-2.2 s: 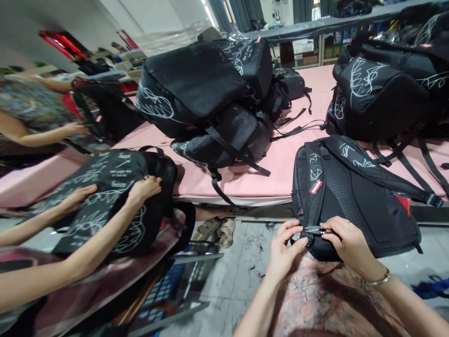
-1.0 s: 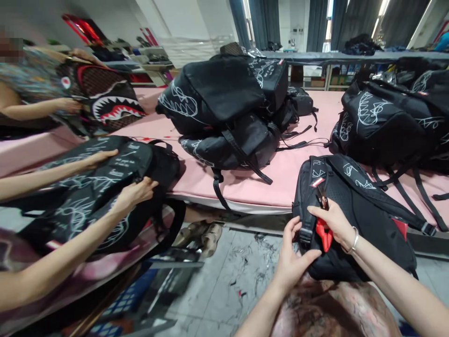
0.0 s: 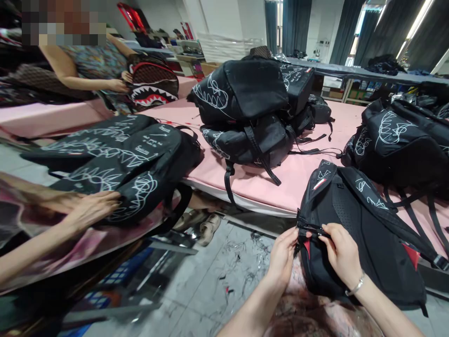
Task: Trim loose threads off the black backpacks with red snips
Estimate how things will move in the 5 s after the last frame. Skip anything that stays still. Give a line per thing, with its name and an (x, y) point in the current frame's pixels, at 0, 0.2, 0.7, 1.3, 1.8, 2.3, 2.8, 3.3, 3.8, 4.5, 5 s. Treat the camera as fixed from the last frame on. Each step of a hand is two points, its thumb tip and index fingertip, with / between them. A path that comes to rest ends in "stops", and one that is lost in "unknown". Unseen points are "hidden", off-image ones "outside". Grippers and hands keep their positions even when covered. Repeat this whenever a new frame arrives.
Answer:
red thread snips: (319, 231) (319, 232) (325, 231) (318, 248) (334, 233) (339, 233) (340, 233) (338, 237) (341, 236) (340, 250) (331, 251)
left hand: (301, 232)/(306, 229) (303, 233)/(309, 232) (305, 234)/(311, 232) (311, 229)/(318, 228) (311, 231)/(319, 234) (314, 233)/(320, 232) (314, 234)/(320, 232) (316, 236)/(321, 233) (317, 236)/(321, 232) (316, 265)/(315, 242) (276, 281)/(270, 293)
right hand: (325, 238)/(322, 231) (324, 237)/(321, 229) (329, 236)/(327, 231) (324, 235)/(325, 231) (335, 238)/(334, 232) (342, 239)/(338, 230) (345, 239)/(342, 232) (344, 242)/(339, 233) (346, 242)/(342, 236) (330, 241)/(327, 234) (336, 251)/(325, 245)

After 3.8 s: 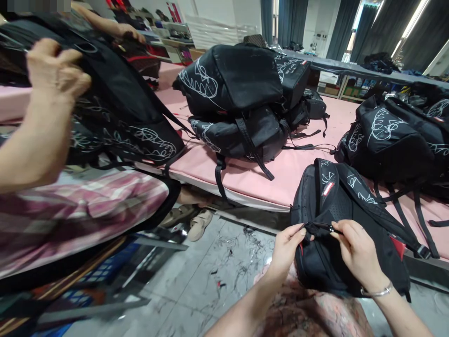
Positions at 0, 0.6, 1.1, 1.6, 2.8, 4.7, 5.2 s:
black backpack with white scribbles: (348, 231) (348, 232) (351, 231) (357, 233) (363, 232) hidden (349, 235)
red thread snips: (331, 229) (330, 243) (321, 245) (327, 243) (319, 268) (346, 271) (352, 250)
left hand: (307, 230)/(311, 226) (306, 257)/(306, 235) (266, 274)/(259, 286) (237, 260)/(240, 231) (312, 285)/(313, 246) unknown
right hand: (336, 235)/(332, 229) (320, 234)/(318, 228) (326, 244)/(315, 238) (323, 245)/(322, 234) (325, 271)/(318, 268) (347, 259)/(341, 253) (354, 228)/(348, 228)

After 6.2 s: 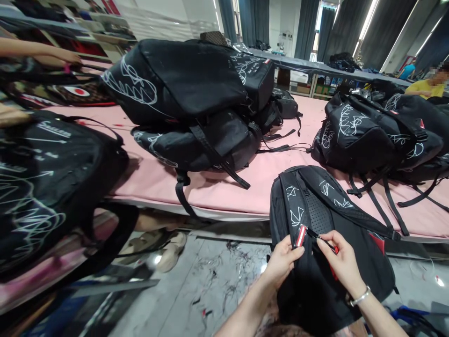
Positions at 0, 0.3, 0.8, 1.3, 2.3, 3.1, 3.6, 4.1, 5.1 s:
black backpack with white scribbles: (328, 244) (327, 243) (323, 245) (317, 244) (308, 241) (308, 241) (307, 242) stops
red thread snips: (326, 245) (325, 243) (321, 240) (315, 234) (300, 214) (294, 216) (298, 214) stops
left hand: (307, 249)/(306, 239) (305, 249)/(305, 239) (300, 252)/(302, 241) (289, 253)/(293, 235) (274, 255)/(279, 231) (275, 253)/(281, 231) stops
right hand: (319, 243)/(320, 242) (319, 242)/(320, 241) (314, 239)/(317, 238) (307, 230)/(310, 229) (295, 221)/(296, 218) (289, 226)/(291, 222) (295, 221)/(295, 217) stops

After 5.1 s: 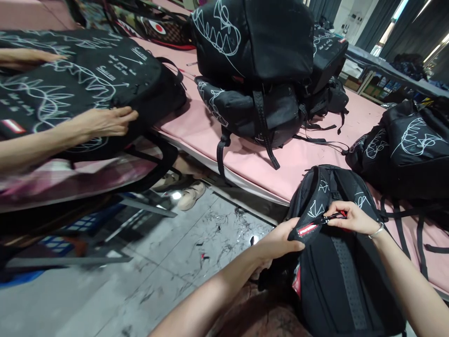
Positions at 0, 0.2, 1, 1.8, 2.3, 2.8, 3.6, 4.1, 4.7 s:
black backpack with white scribbles: (340, 254) (341, 254) (342, 255) (342, 255) (342, 255) (342, 257) (343, 259) (345, 261) (350, 264)
red thread snips: (332, 217) (331, 219) (330, 214) (329, 209) (329, 208) (326, 209) (333, 211) (326, 216) (343, 242)
left hand: (309, 247)/(313, 225) (307, 249)/(315, 226) (306, 246)/(310, 222) (301, 224)/(307, 227) (303, 224)/(307, 227) (304, 225)/(307, 230) (306, 226)/(309, 230) (312, 228)/(311, 234) (317, 222)/(325, 231)
right hand: (327, 224)/(326, 219) (326, 227)/(324, 222) (325, 219)/(324, 213) (327, 218)/(325, 214) (327, 218)/(324, 213) (325, 220)/(323, 215) (331, 220)/(329, 215) (325, 228)/(321, 221) (344, 243)/(344, 236)

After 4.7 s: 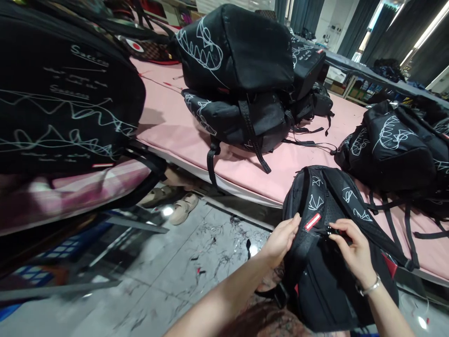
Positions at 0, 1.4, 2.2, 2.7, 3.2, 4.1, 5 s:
black backpack with white scribbles: (335, 251) (354, 255) (352, 255) (338, 252) (335, 250) (337, 240) (339, 242)
red thread snips: (331, 233) (350, 250) (340, 248) (417, 270) (420, 278) (340, 300) (369, 258)
left hand: (304, 216)/(313, 224) (316, 223)/(331, 232) (314, 224)/(330, 230) (291, 243)/(288, 242) (300, 249)/(293, 240) (348, 241)/(349, 236) (355, 240)/(349, 244)
right hand: (332, 235)/(331, 228) (344, 253)/(343, 245) (343, 252)/(340, 244) (406, 264)/(405, 256) (404, 262)/(401, 264) (328, 294)/(339, 307) (372, 260)/(369, 260)

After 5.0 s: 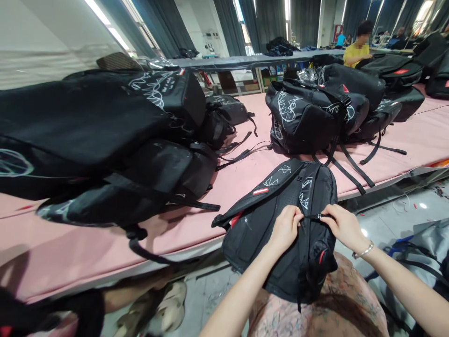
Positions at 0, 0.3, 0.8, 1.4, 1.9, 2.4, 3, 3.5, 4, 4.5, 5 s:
red thread snips: (321, 217) (336, 253) (319, 289) (324, 274) (314, 241) (319, 241) (313, 240) (320, 263) (328, 259) (320, 238) (319, 239)
left hand: (300, 215)/(299, 221) (264, 241)/(283, 253) (286, 272)/(292, 258) (293, 259)/(296, 261) (285, 256)/(290, 259) (290, 258)/(296, 261) (286, 251)/(289, 257) (290, 233)/(286, 242) (289, 225)/(283, 237) stops
right hand: (323, 217)/(324, 218) (325, 260)/(319, 249) (318, 291)/(305, 268) (306, 279)/(303, 264) (322, 242)/(316, 234) (318, 245)/(321, 247) (314, 242)/(317, 246) (310, 263)/(310, 261) (309, 268)/(309, 273) (326, 241)/(321, 234) (322, 240)/(318, 235)

